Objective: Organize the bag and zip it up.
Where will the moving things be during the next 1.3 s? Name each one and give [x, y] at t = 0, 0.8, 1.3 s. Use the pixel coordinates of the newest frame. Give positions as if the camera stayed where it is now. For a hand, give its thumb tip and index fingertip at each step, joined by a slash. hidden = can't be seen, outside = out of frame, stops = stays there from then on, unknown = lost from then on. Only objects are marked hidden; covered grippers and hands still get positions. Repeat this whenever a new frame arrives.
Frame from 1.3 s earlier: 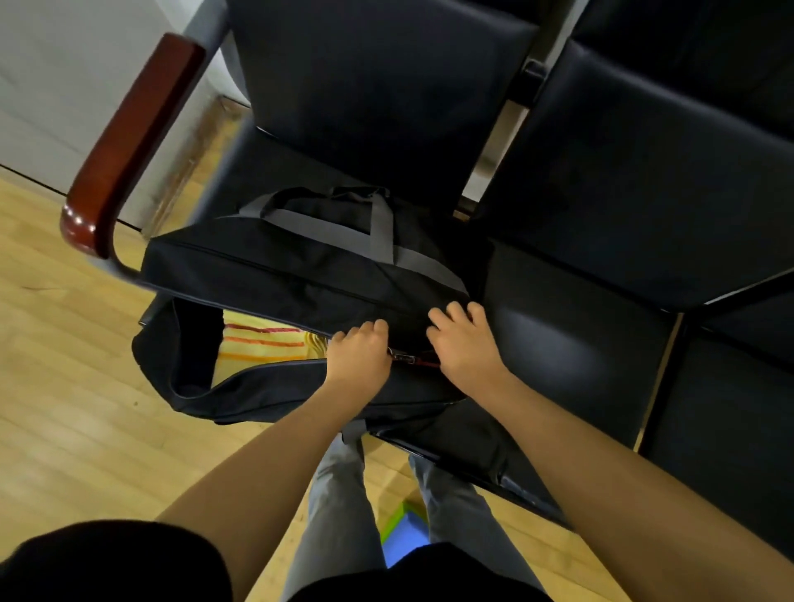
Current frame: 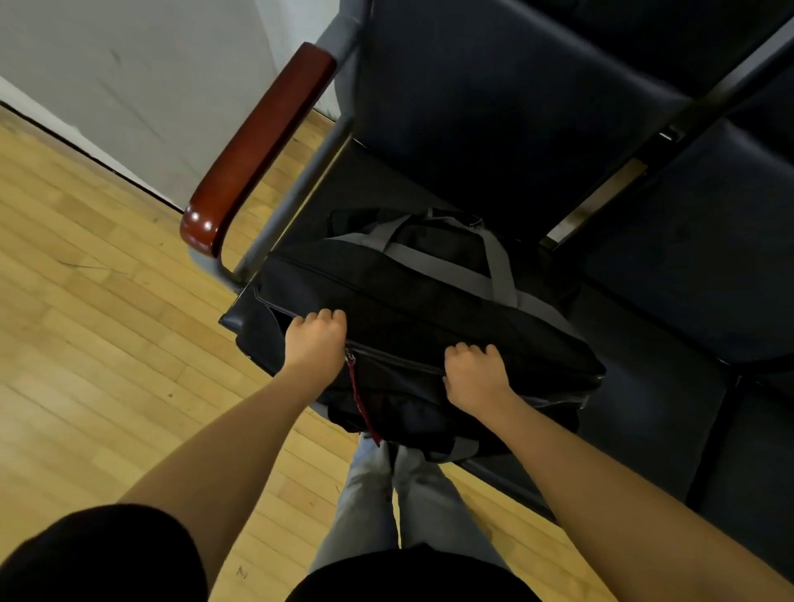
black duffel bag with gray handles: [416, 333] [404, 312] [386, 305]
left hand: [333, 333]/[335, 326] [248, 305]/[254, 283] [244, 303]/[246, 300]
right hand: [445, 373]/[450, 355] [377, 348]/[375, 350] [300, 354]/[294, 343]

